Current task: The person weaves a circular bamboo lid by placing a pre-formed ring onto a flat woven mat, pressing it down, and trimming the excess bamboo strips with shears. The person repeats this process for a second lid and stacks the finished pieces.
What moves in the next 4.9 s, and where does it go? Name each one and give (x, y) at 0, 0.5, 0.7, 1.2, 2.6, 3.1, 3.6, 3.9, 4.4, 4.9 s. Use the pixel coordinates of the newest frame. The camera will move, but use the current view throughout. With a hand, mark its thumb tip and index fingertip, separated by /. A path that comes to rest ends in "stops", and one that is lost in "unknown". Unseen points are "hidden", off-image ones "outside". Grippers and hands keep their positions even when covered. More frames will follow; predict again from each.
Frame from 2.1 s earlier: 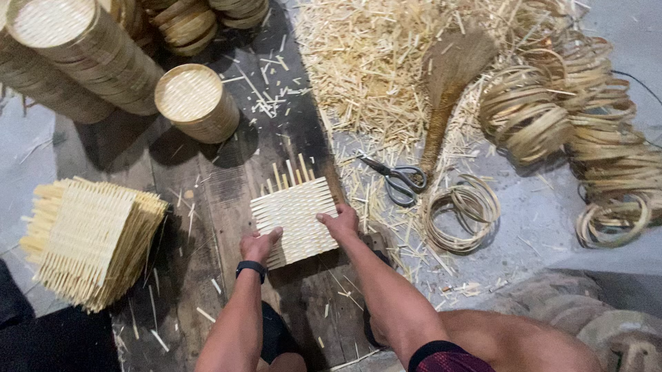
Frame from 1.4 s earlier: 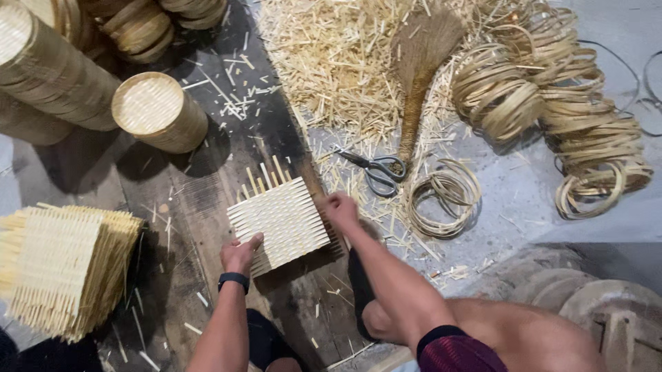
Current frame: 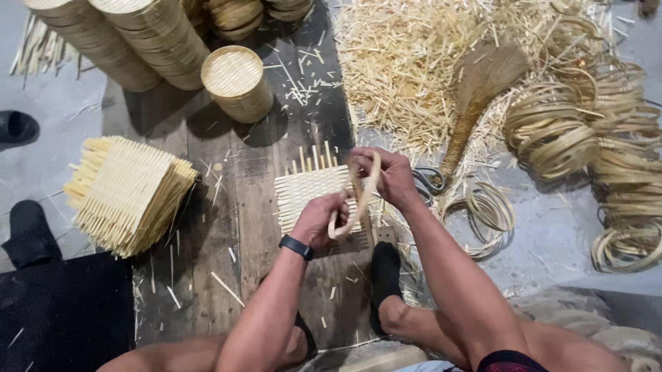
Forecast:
thin bamboo ring: (357, 193) (322, 198) (321, 215) (331, 179) (320, 226) (317, 212) (310, 201) (313, 212) stops
left hand: (342, 190)/(353, 196) (277, 180)/(297, 183) (286, 182)/(290, 198) (290, 195)/(309, 195) (302, 186)/(309, 199) (281, 182)/(287, 193) (267, 188)/(272, 196) (284, 214)/(281, 214) stops
right hand: (361, 160)/(356, 152) (354, 165)/(341, 177) (347, 169)/(347, 186) (373, 164)/(363, 181) (320, 185)/(324, 173) (348, 173)/(340, 190) (338, 192)/(342, 191) (340, 204)/(345, 201) stops

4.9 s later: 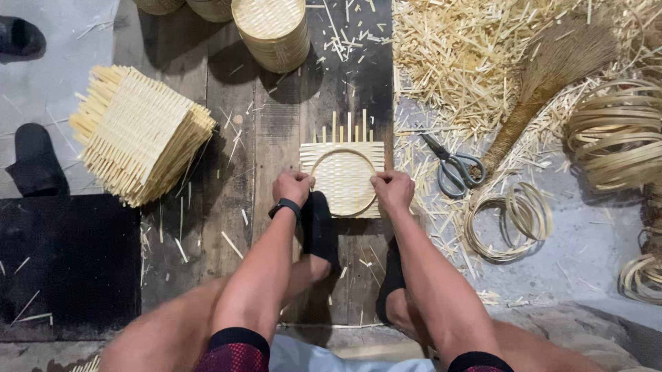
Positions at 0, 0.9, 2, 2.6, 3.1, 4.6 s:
woven bamboo mat (lid panel): (342, 181) (342, 181) (348, 169) (349, 188) (359, 201) (347, 191)
thin bamboo ring: (342, 182) (343, 184) (351, 181) (349, 196) (357, 201) (348, 188)
left hand: (311, 180)/(306, 180) (313, 183)/(308, 181) (346, 149)/(342, 150) (345, 159)/(335, 166) (337, 159)/(327, 152) (308, 182)/(307, 182)
right hand: (373, 178)/(379, 174) (375, 180)/(381, 178) (358, 149)/(360, 149) (359, 150)/(358, 164) (342, 154)/(347, 156) (371, 177)/(374, 165)

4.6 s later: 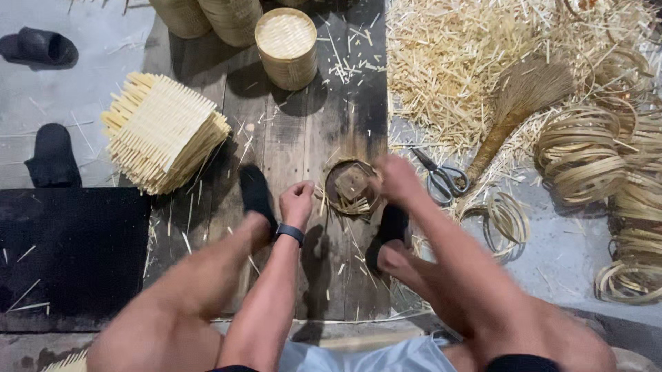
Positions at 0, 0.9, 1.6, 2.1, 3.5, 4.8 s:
woven bamboo mat (lid panel): (349, 190) (355, 184) (365, 187) (367, 183) (365, 189) (375, 179)
thin bamboo ring: (350, 187) (356, 182) (366, 187) (367, 184) (365, 191) (375, 182)
round dark wooden mold: (351, 185) (354, 180) (366, 184) (366, 181) (368, 189) (376, 183)
metal shears: (439, 175) (439, 175) (430, 190) (406, 201) (409, 194) (404, 192)
left hand: (311, 184)/(310, 185) (313, 180)/(310, 179) (379, 194)/(352, 175) (383, 189)/(351, 176) (371, 204)/(370, 170) (380, 202)/(364, 169)
right hand: (370, 177)/(373, 167) (342, 197)/(359, 159) (437, 215)/(444, 203) (404, 213)/(420, 207) (417, 200)/(423, 195) (407, 201)/(422, 197)

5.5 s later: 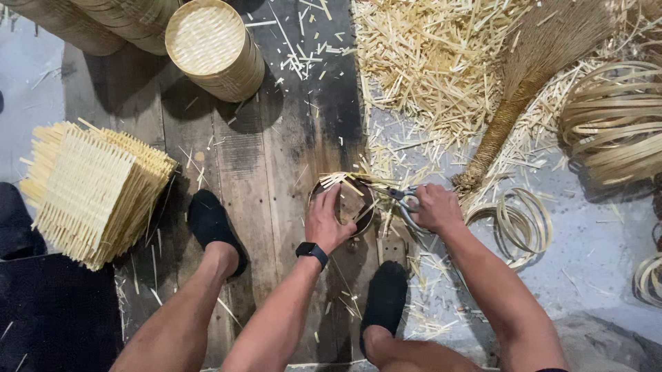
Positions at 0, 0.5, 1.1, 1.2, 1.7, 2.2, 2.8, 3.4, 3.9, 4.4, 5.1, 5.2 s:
woven bamboo mat (lid panel): (342, 204) (340, 206) hidden hidden hidden hidden hidden hidden hidden hidden (334, 217) (331, 223)
thin bamboo ring: (342, 208) (340, 209) (341, 211) (339, 212) (340, 213) (340, 214) (346, 221) (346, 223) (346, 222) (340, 226) (333, 218) (331, 223)
round dark wooden mold: (346, 206) (345, 208) (344, 212) (344, 213) (344, 213) (340, 216) (346, 223) (346, 223) (346, 220) (343, 225) (347, 231) (358, 236)
metal shears: (400, 198) (395, 199) (387, 199) (391, 200) (396, 202) (423, 186) stops
left hand: (349, 223)/(337, 185) (349, 228)/(347, 190) (356, 234)/(352, 195) (351, 236)/(352, 198) (343, 240)/(357, 205) (340, 200)/(325, 174) (333, 195)/(327, 192) (322, 225)/(322, 230) (327, 239)/(329, 248) (321, 242)/(320, 244) (313, 214)/(319, 210) (307, 208)/(312, 215)
right hand: (409, 203)/(420, 195) (401, 212)/(416, 197) (395, 209)/(409, 192) (404, 204)/(411, 195) (403, 214)/(416, 199) (420, 204)/(446, 191) (372, 206)/(376, 206) (375, 224)/(377, 225) (373, 235)/(375, 240) (365, 235)/(385, 218) (346, 236)/(361, 219) (360, 238)/(363, 223)

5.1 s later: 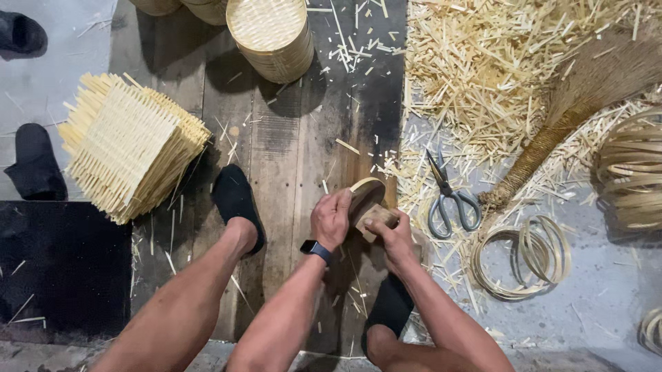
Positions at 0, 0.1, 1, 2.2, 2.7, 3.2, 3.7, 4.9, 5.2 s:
woven bamboo mat (lid panel): (364, 202) (357, 208) (333, 196) (302, 36) (262, 5) (265, 6) (267, 20) stops
thin bamboo ring: (363, 202) (357, 208) (333, 196) (302, 36) (262, 5) (265, 6) (267, 20) stops
round dark wooden mold: (373, 217) (383, 224) (385, 221) (359, 217) (360, 217) (361, 216) (359, 215) hidden hidden
woven bamboo mat (lid panel): hidden hidden hidden (121, 137) (121, 137) (121, 137) (118, 126) (347, 192) (342, 196)
left hand: (345, 195)/(348, 193) (336, 190)/(338, 198) (302, 161)/(310, 166) (296, 94)/(300, 81) (272, 50)/(271, 39) (268, 49)/(274, 42) (189, 154)/(137, 111) (330, 243)/(326, 219) (312, 197)/(305, 192)
right hand: (372, 221)/(386, 209) (385, 225)/(388, 212) (401, 228)/(398, 223) (396, 243)/(386, 245) (395, 242)/(386, 245) (397, 243)/(388, 245) (392, 241)/(384, 244) (374, 207)/(379, 200) (368, 202)/(375, 193)

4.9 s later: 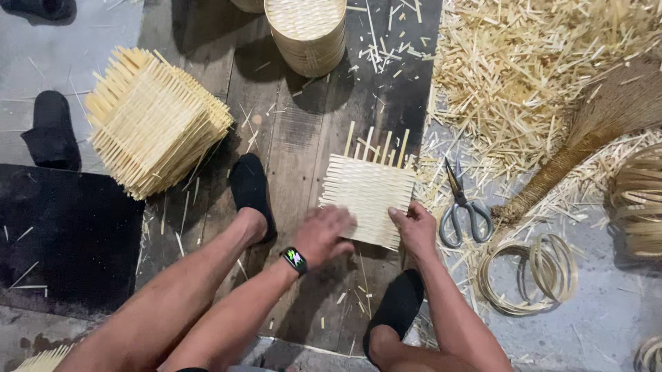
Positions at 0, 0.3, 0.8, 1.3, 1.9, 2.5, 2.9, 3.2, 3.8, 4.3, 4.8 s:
thin bamboo ring: hidden hidden hidden (565, 266) (526, 247) (487, 222) (458, 242) (446, 252) (431, 308) (403, 267) (388, 234)
left hand: (347, 246)/(345, 222) (330, 198)/(323, 191) (327, 194)/(320, 190) (324, 182)/(306, 171) (313, 164)/(284, 148) (476, 237)/(475, 238) (445, 240)/(453, 238) (455, 248)/(452, 245) (439, 226)/(444, 256) (392, 211)/(402, 229) (365, 184)/(361, 196)
right hand: (392, 214)/(397, 208) (387, 209)/(394, 200) (384, 204)/(394, 199) (551, 261)/(576, 263) (510, 258)/(513, 251) (483, 263)/(484, 259) (478, 257)/(499, 244) (452, 255)/(461, 241) (425, 261)/(430, 251) (402, 231)/(418, 209) (439, 202)/(424, 218)

